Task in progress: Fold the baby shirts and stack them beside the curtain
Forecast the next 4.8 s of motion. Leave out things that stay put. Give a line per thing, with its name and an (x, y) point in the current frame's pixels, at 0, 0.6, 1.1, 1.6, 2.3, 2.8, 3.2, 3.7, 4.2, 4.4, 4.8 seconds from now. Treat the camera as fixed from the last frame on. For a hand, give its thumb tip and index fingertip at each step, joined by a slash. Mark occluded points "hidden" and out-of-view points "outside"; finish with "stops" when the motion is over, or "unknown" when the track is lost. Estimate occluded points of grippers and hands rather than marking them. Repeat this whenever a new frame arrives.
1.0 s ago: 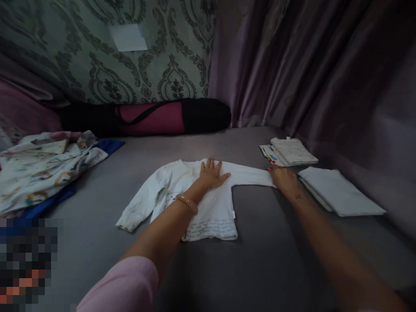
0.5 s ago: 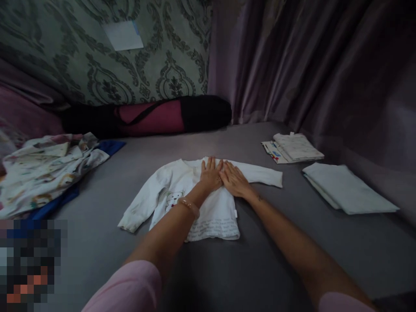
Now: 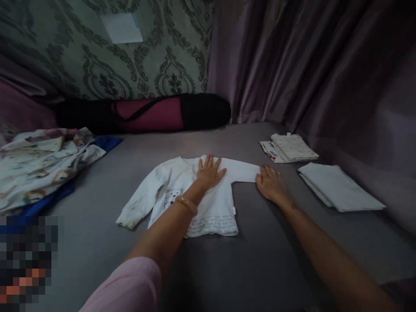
left hand: (226, 170)/(220, 159) (160, 167)/(163, 164) (132, 209)/(126, 213) (103, 177)/(100, 179) (105, 177)/(103, 180) (105, 175)/(106, 180) (106, 175)/(106, 179) (100, 178)/(100, 182) (106, 170)/(108, 169) (168, 164)/(167, 157) (158, 171)/(153, 164)
right hand: (259, 175)/(262, 168) (260, 171)/(261, 167) (168, 169)/(167, 162) (165, 167)/(167, 161) (158, 171)/(162, 162) (164, 159)/(165, 161) (169, 161)/(168, 161) (161, 172)/(167, 160) unknown

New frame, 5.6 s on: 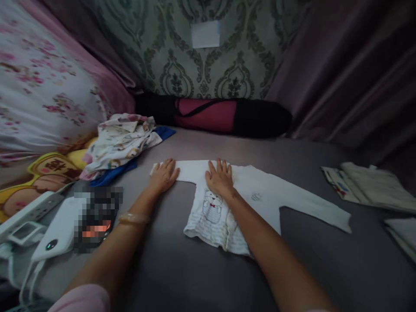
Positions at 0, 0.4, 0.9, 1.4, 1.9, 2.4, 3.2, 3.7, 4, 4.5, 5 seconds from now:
left hand: (178, 169)/(176, 161) (176, 177)/(175, 174) (195, 235)/(192, 220) (190, 226)/(192, 213) (181, 226)/(188, 227) (220, 251)/(226, 243) (235, 249)/(231, 249) (214, 244)/(218, 240) (191, 215)/(191, 215) (187, 221)/(193, 210) (189, 225)/(191, 215)
right hand: (208, 172)/(210, 161) (245, 174)/(243, 162) (283, 273)/(281, 250) (281, 264)/(274, 243) (295, 271)/(281, 250) (241, 259)/(237, 250) (244, 243)/(238, 247) (238, 233)/(233, 235) (221, 189)/(229, 175) (210, 190)/(216, 176) (196, 188)/(196, 175)

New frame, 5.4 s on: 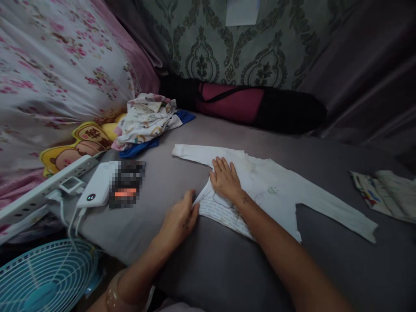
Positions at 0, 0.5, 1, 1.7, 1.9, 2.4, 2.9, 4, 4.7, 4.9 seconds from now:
left hand: (198, 204)/(197, 194) (200, 205)/(215, 200) (275, 178)/(284, 171) (292, 185)/(289, 176) (292, 185)/(290, 178) (302, 182)/(288, 179) (299, 175)/(293, 171) (234, 160)/(242, 153) (235, 162)/(242, 159) (238, 168)/(242, 165)
right hand: (211, 173)/(214, 160) (216, 171)/(218, 159) (268, 196)/(268, 180) (254, 260)/(245, 224) (261, 278)/(246, 238) (265, 221)/(258, 198) (266, 309)/(242, 274) (213, 202)/(211, 181) (183, 274)/(173, 241) (231, 225)/(221, 215)

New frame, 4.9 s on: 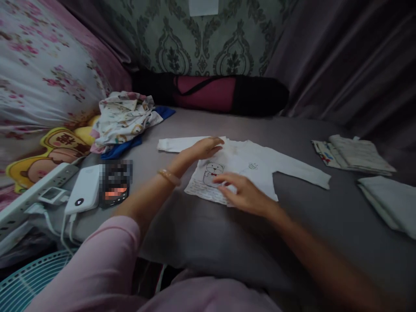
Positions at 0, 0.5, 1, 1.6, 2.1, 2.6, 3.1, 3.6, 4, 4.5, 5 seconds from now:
left hand: (220, 150)/(224, 148) (224, 205)/(226, 202) (234, 180)/(241, 176) (243, 174)/(247, 163) (203, 145)/(199, 138) (186, 142)/(179, 139) (166, 140)/(165, 143) (227, 151)/(228, 147) (238, 158)/(232, 144) (239, 160)/(244, 154) (240, 160)/(244, 155)
right hand: (219, 194)/(209, 188) (235, 190)/(233, 195) (230, 203)/(226, 186) (226, 237)/(217, 210) (263, 159)/(267, 152) (292, 169)/(297, 162) (316, 174)/(316, 169) (244, 149)/(247, 143) (246, 144)/(246, 142) (250, 133)/(250, 143) (248, 142)/(249, 144)

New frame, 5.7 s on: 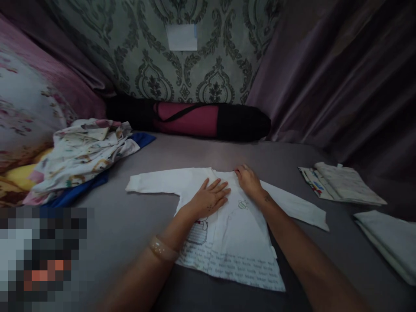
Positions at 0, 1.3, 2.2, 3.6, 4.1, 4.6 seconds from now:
left hand: (227, 200)/(231, 192) (225, 201)/(218, 179) (226, 201)/(223, 182) (251, 189)/(254, 181) (258, 195)/(253, 181) (262, 198)/(258, 183)
right hand: (238, 172)/(236, 173) (206, 175)/(201, 170) (227, 186)/(227, 175) (314, 200)/(316, 203) (337, 189)/(339, 190) unknown

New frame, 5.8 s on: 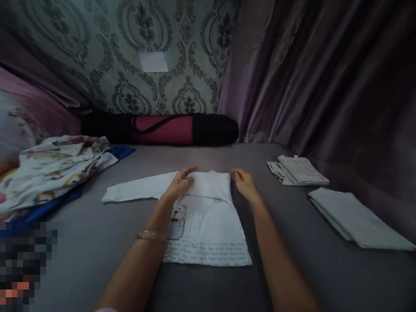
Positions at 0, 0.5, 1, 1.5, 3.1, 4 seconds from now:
left hand: (193, 181)/(197, 169) (192, 178)/(187, 172) (187, 175)/(184, 172) (183, 175)/(183, 172) (195, 185)/(192, 176) (186, 174)/(185, 170)
right hand: (236, 173)/(230, 171) (220, 184)/(226, 176) (220, 186)/(227, 176) (218, 184)/(224, 175) (237, 177)/(233, 175) (212, 187)/(220, 177)

